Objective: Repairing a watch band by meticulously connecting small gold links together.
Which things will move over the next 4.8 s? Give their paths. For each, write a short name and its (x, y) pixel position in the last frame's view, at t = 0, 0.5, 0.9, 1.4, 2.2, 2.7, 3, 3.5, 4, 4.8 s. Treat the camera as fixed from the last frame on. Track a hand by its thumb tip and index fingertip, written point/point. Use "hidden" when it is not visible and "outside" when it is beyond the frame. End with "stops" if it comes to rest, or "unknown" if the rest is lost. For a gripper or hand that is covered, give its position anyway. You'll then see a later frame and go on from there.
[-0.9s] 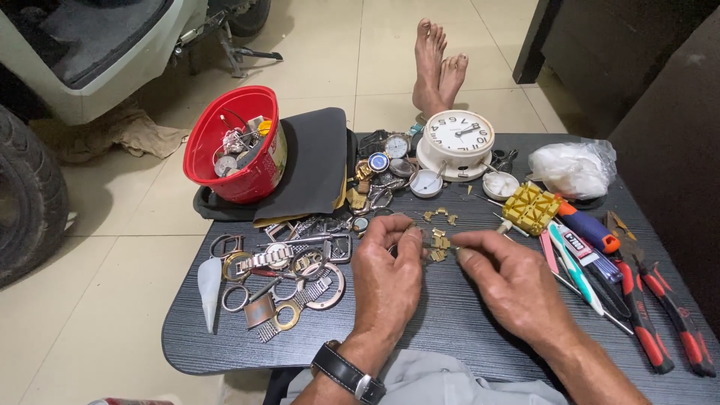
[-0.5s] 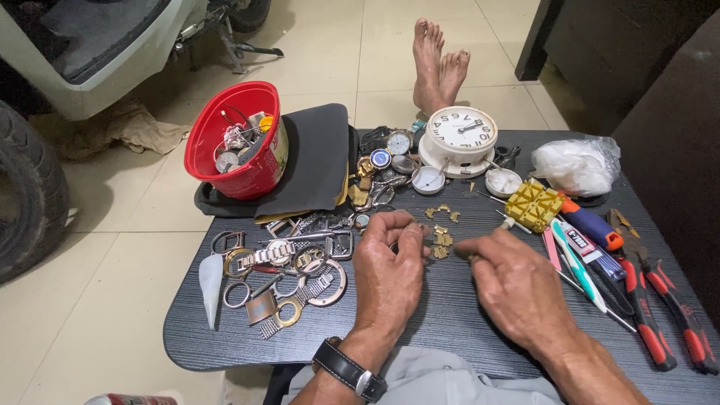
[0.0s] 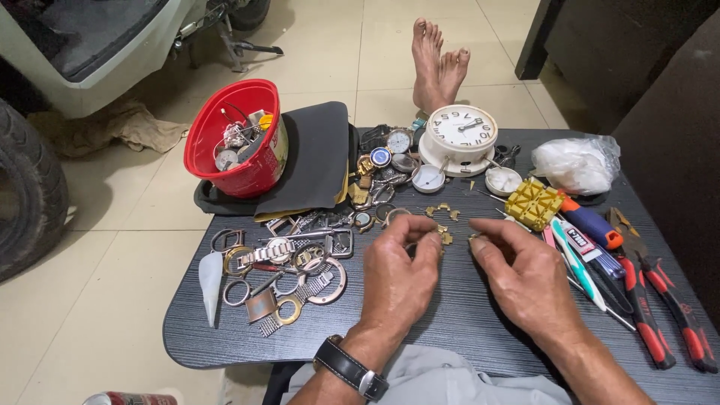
gold watch band section: (439, 234) (446, 238) (449, 241) (447, 250) (443, 255) (444, 257) (448, 259) stops
small gold link: (472, 236) (460, 237) (459, 241) (460, 249) (455, 249) hidden hidden hidden hidden hidden
left hand: (434, 242)/(438, 231) (444, 251)/(443, 232) (446, 253)/(441, 226) (447, 257)/(440, 224) (438, 262)/(433, 225) (443, 262)/(436, 223) (447, 263)/(442, 225) (450, 268)/(445, 227) stops
right hand: (479, 250)/(473, 229) (468, 254)/(465, 235) (468, 259)/(463, 241) (471, 261)/(463, 246) (464, 252)/(463, 248) (480, 245)/(482, 248) (482, 245)/(474, 236) (474, 256)/(474, 241) (471, 253)/(470, 233) (474, 254)/(472, 240)

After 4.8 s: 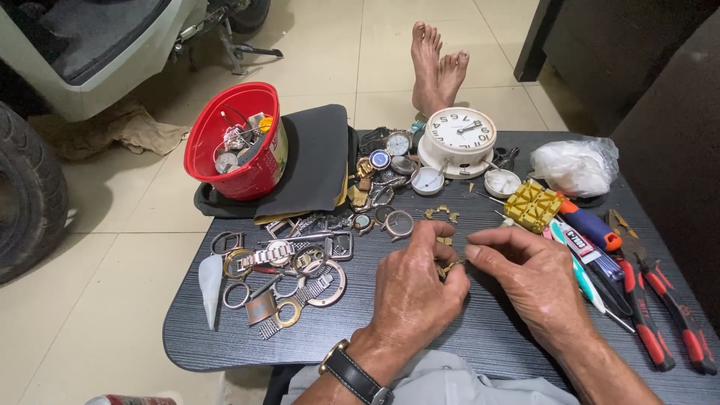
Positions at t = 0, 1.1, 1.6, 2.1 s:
right hand: (473, 258)/(471, 244) (477, 250)/(478, 237) (479, 252)/(493, 231) (477, 263)/(495, 228)

